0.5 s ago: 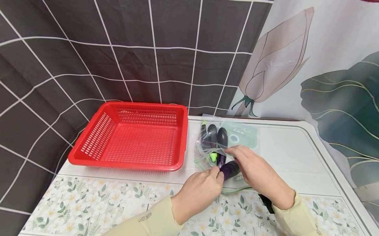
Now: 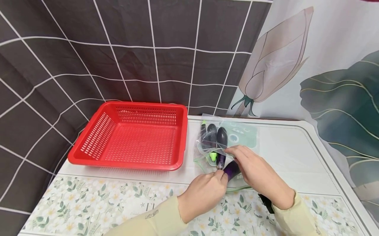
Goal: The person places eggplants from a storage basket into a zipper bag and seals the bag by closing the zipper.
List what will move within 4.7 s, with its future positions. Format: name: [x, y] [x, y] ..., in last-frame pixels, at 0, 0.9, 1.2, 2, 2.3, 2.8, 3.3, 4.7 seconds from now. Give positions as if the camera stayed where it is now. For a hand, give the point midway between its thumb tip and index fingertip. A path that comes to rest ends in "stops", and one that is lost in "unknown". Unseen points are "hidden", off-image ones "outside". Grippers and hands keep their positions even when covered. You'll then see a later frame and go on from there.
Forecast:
large purple eggplant: [232, 170] [234, 164] [237, 161] [242, 149] [244, 147] stops
left hand: [226, 179] [226, 175] [227, 175] [230, 172] [232, 171] [227, 171] [217, 173] [206, 167]
right hand: [233, 155] [232, 154] [231, 154] [232, 159] [232, 159] [233, 159] [237, 161] [274, 179]

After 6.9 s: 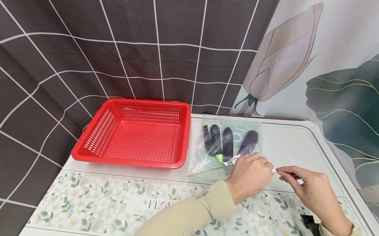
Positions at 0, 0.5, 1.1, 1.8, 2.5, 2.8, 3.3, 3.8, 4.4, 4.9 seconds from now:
left hand: [273, 171] [270, 170] [268, 169] [264, 169] [259, 168] [258, 168] [256, 168] [252, 167] [249, 165] [246, 165]

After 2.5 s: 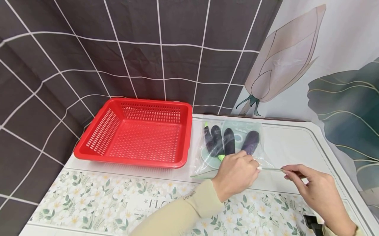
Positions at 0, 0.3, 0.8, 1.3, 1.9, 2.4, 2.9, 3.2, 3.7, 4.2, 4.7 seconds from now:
left hand: [260, 168] [259, 168] [257, 169] [254, 167] [250, 165] [248, 165] [245, 165] [244, 166] [243, 166] [242, 167] [240, 168]

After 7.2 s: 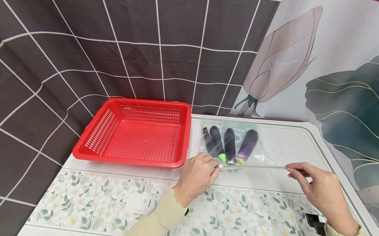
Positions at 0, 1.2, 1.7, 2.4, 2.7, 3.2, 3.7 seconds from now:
left hand: [222, 167] [216, 168] [214, 168] [210, 168] [207, 167] [203, 168] [201, 169]

